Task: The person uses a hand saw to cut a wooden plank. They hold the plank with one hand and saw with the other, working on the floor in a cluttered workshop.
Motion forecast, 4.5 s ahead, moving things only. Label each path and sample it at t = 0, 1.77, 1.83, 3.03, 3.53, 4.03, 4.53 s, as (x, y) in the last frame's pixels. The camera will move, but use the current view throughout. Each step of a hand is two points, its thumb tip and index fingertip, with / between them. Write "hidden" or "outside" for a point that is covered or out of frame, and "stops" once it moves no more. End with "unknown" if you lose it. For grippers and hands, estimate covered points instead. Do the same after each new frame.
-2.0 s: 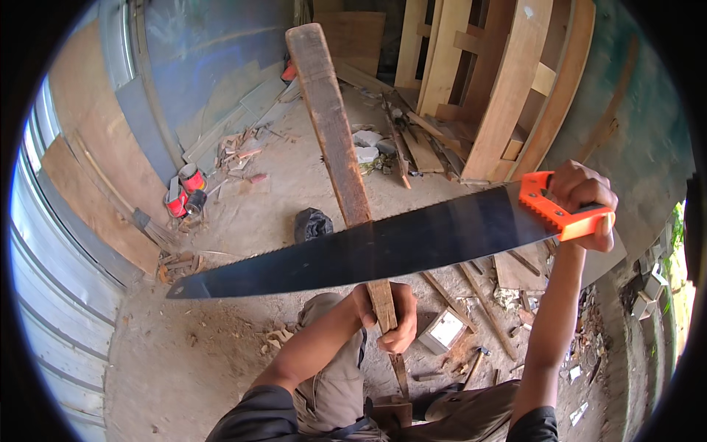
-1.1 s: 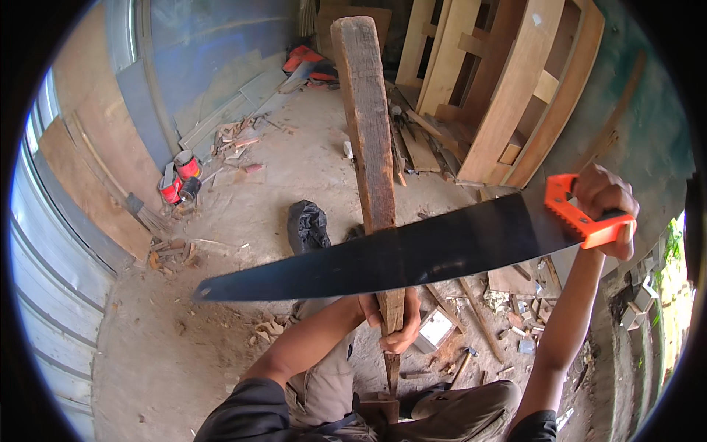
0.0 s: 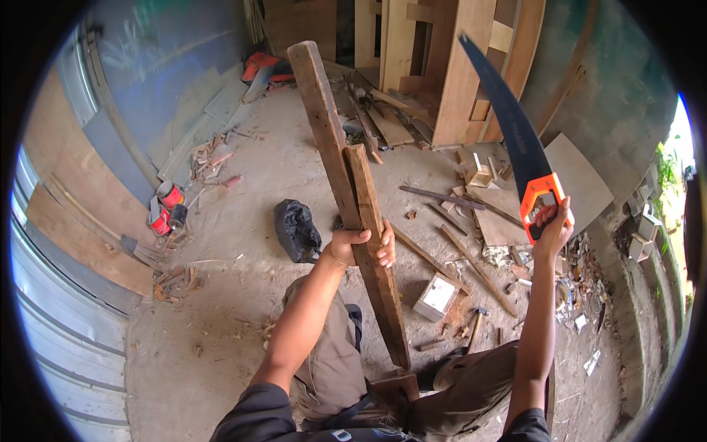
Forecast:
hand saw with orange handle: (521, 144) (464, 226) (463, 232) (491, 175) (518, 175) (586, 220) (535, 227)
long dark wooden plank: (349, 210) (404, 191) (403, 195) (414, 228) (430, 229) (421, 209) (394, 190)
shorter brown wooden strip: (373, 227) (408, 267) (406, 270) (403, 255) (440, 272) (487, 262) (469, 222)
left hand: (364, 235)/(381, 242) (415, 276)/(429, 278) (415, 276)/(428, 279) (417, 270)/(433, 279) (425, 223)/(443, 239) (415, 202)/(430, 220) (398, 202)/(405, 209)
right hand: (568, 198)/(553, 213) (557, 303)/(573, 254) (554, 305)/(571, 255) (447, 225)/(464, 212) (507, 218)/(518, 212) (576, 227)/(576, 231) (549, 210)/(543, 220)

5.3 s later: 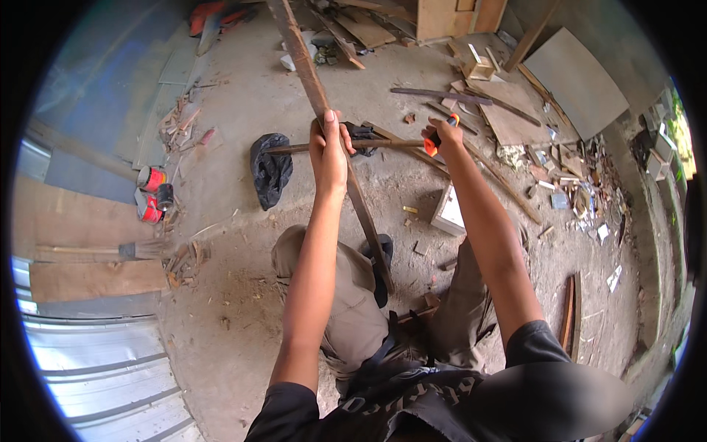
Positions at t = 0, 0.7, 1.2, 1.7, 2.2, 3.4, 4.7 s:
hand saw with orange handle: (442, 130) (562, 146) (562, 238) (554, 234) (556, 241) (501, 256) (516, 235)
long dark wooden plank: (323, 110) (499, 68) (448, 201) (448, 201) (446, 206) (438, 202) (437, 203)
left hand: (331, 109)/(342, 113) (526, 59)/(509, 65) (476, 210)/(457, 202) (475, 211)/(460, 201) (486, 230)/(475, 214) stops
right hand: (434, 117)/(439, 122) (572, 147)/(561, 165) (557, 249)/(544, 256) (545, 266)/(535, 272) (544, 280)/(531, 289) (494, 288)/(490, 299) (517, 264)/(512, 275)

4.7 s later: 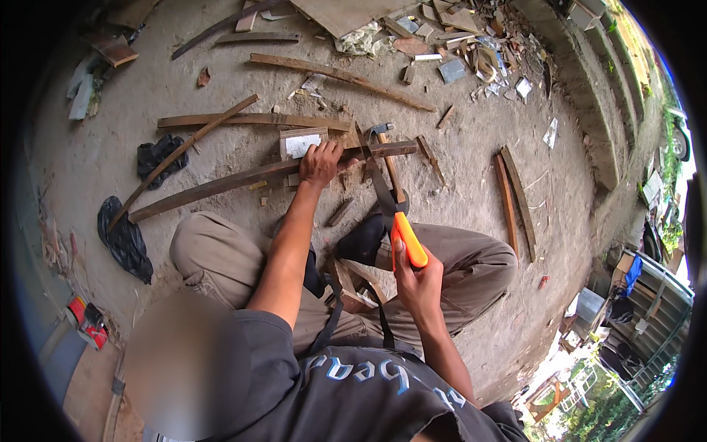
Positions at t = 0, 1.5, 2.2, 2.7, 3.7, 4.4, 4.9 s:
hand saw with orange handle: (384, 197) (389, 205) (383, 180) (378, 185) (386, 196) (392, 202) (385, 187)
right hand: (398, 248)/(398, 255) (400, 241)/(403, 256) (395, 223)/(397, 236) (397, 230)/(398, 241) (397, 238)/(397, 250) (398, 244)/(402, 258) (399, 227)/(399, 240)

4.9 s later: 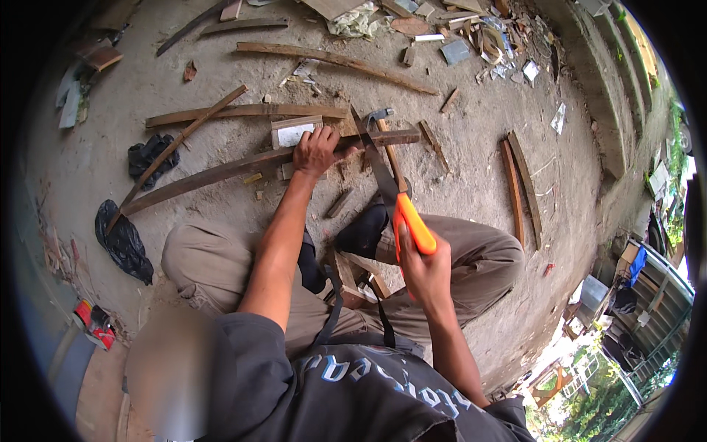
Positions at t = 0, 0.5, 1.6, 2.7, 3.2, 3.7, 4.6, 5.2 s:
hand saw with orange handle: (386, 182) (380, 188) (381, 190) (380, 200) (380, 210) (382, 210) (351, 226) (348, 219)
long dark wooden plank: (268, 158) (272, 160) (275, 157) (272, 157) (274, 157) (271, 159) (256, 171) (255, 165)
left hand: (355, 149)/(333, 137) (354, 143)/(333, 130) (342, 148)/(336, 129) (344, 148)/(336, 130) (344, 149)/(336, 132) (344, 148)/(336, 130) (256, 144)/(254, 158) (265, 143)/(261, 154)
right hand: (400, 227)/(400, 239) (388, 238)/(392, 248) (389, 240)/(394, 252) (384, 246)/(389, 259) (388, 261)/(388, 269) (390, 265)/(390, 275) (357, 290)/(361, 293) (350, 278)/(356, 286)

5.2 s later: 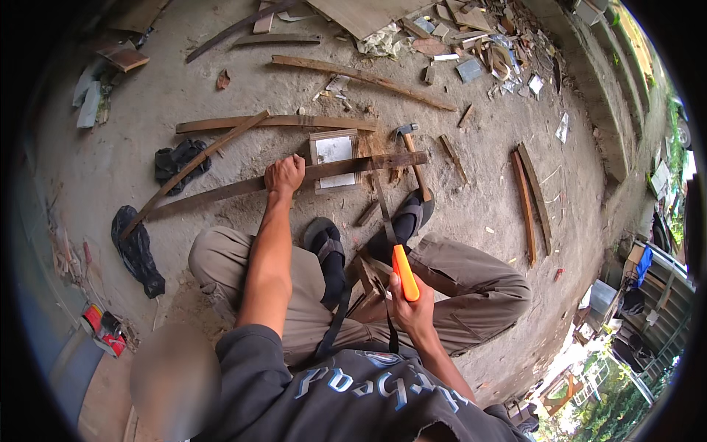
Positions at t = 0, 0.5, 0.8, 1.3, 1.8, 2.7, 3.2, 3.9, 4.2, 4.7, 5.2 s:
hand saw with orange handle: (388, 223) (393, 219) (389, 204) (395, 207) (390, 206) (388, 189) (395, 223) (382, 218) (381, 221) (378, 223) (374, 230)
left hand: (297, 155)/(292, 167) (300, 153)/(295, 161) (299, 153)/(294, 159) (297, 155)/(294, 159) (298, 154)/(294, 160) (296, 154)/(292, 159) (296, 154)/(292, 160) (311, 156)/(292, 148) (325, 169)/(305, 160) (334, 189)/(321, 179) (311, 168)/(293, 161)
right hand: (392, 277)/(396, 285) (397, 273)/(402, 280) (396, 254)/(403, 265) (402, 256)/(406, 266) (398, 260)/(403, 268) (394, 241)/(398, 252) (397, 267)/(401, 275) (374, 245)/(378, 251) (372, 248)/(378, 249) (369, 245)/(373, 246) (365, 257)/(369, 263)

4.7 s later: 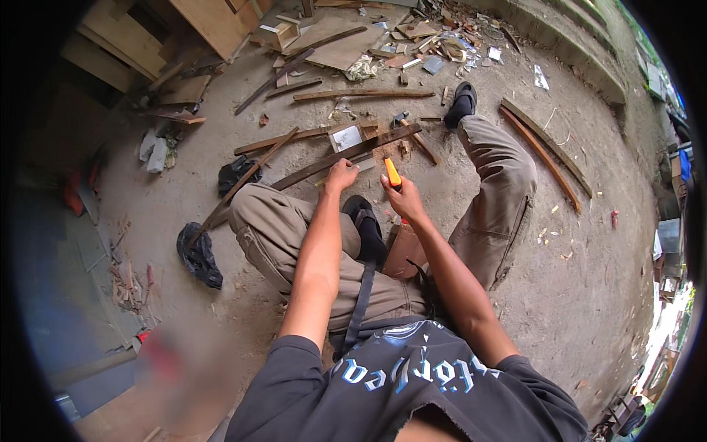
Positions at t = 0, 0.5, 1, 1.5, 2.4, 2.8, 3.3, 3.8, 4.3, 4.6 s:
hand saw with orange handle: (388, 160) (386, 166) (396, 166) (400, 167) (409, 186) (404, 184) (400, 180) (396, 161) (404, 185) (404, 187)
long dark wooden plank: (315, 168) (319, 171) (332, 179) (330, 176) (328, 173) (329, 171) (331, 165) stops
left hand: (360, 167)/(350, 166) (340, 157)/(327, 158) (345, 161)/(341, 173) (343, 159)/(340, 170) (348, 156)/(342, 168) (346, 155)/(340, 166) (369, 141)/(365, 146) stops
right hand: (385, 177)/(394, 188) (383, 186)/(392, 198) (397, 193)/(405, 203) (407, 195)/(412, 201) (414, 216)/(420, 225) (410, 215)/(419, 225) (402, 211)/(411, 219) (402, 196)/(409, 204) (408, 215)/(412, 216) (410, 221)/(411, 219)

